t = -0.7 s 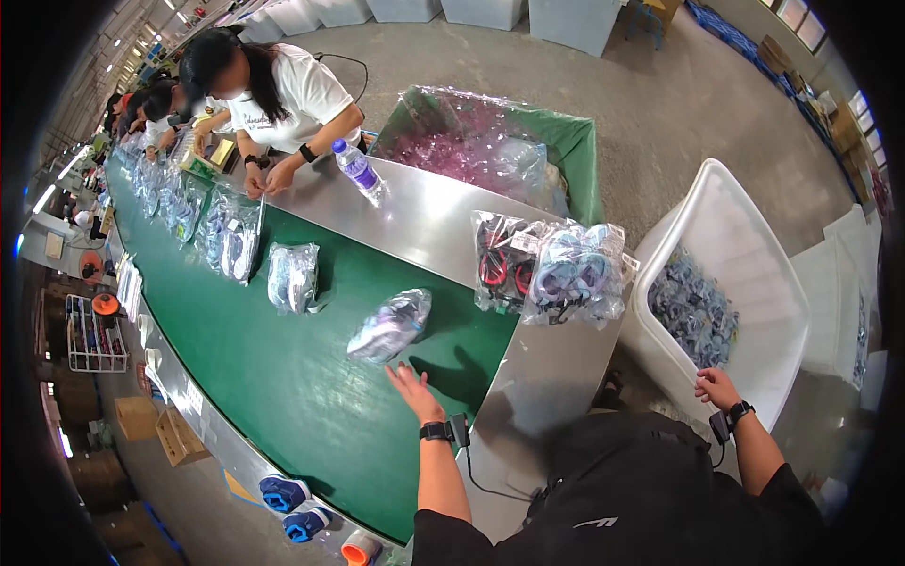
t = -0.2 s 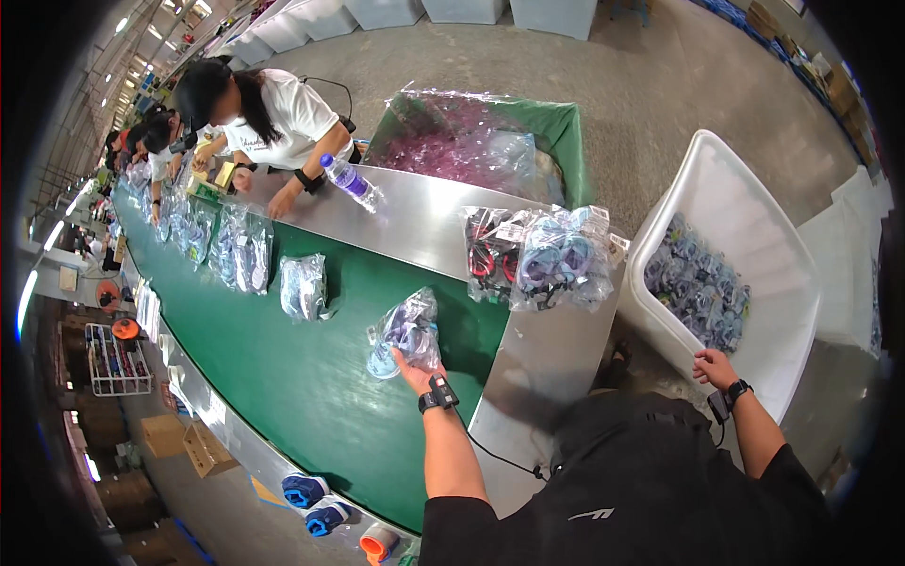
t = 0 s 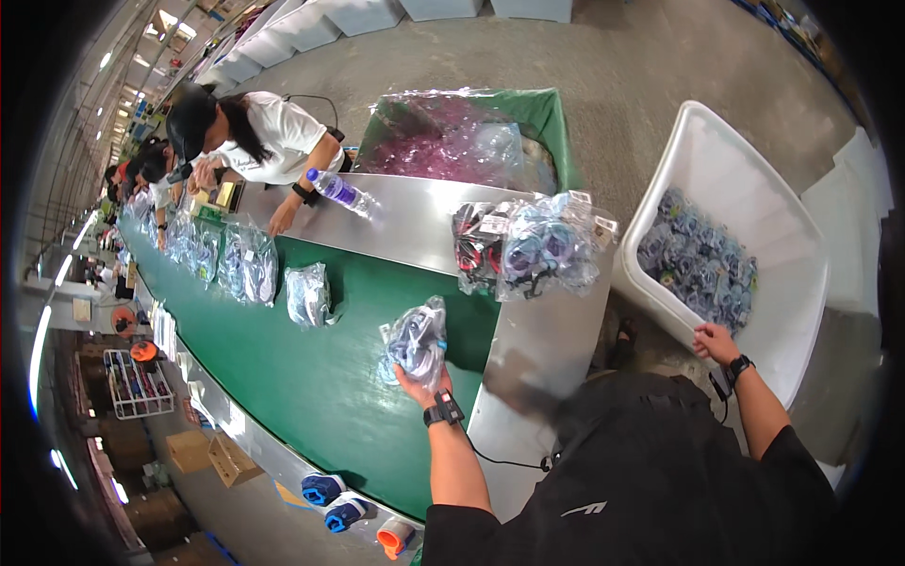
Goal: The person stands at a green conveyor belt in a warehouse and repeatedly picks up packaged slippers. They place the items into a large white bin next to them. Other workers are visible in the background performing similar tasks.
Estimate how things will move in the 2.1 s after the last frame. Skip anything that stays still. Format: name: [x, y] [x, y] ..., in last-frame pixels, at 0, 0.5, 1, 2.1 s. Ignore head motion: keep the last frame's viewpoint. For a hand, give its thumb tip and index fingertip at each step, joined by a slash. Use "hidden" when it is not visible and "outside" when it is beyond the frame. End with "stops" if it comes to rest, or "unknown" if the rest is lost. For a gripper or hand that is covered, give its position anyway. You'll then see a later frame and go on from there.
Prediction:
bagged pair of blue-purple slippers: [416, 344] [584, 338] [688, 321] [682, 278]
left hand: [394, 366]/[406, 345] [516, 345]/[561, 323] [655, 274]/[673, 293] [533, 402]/[534, 404]
right hand: [697, 332]/[695, 330] [683, 276]/[668, 276] [717, 272]/[702, 284] [696, 295]/[695, 307]

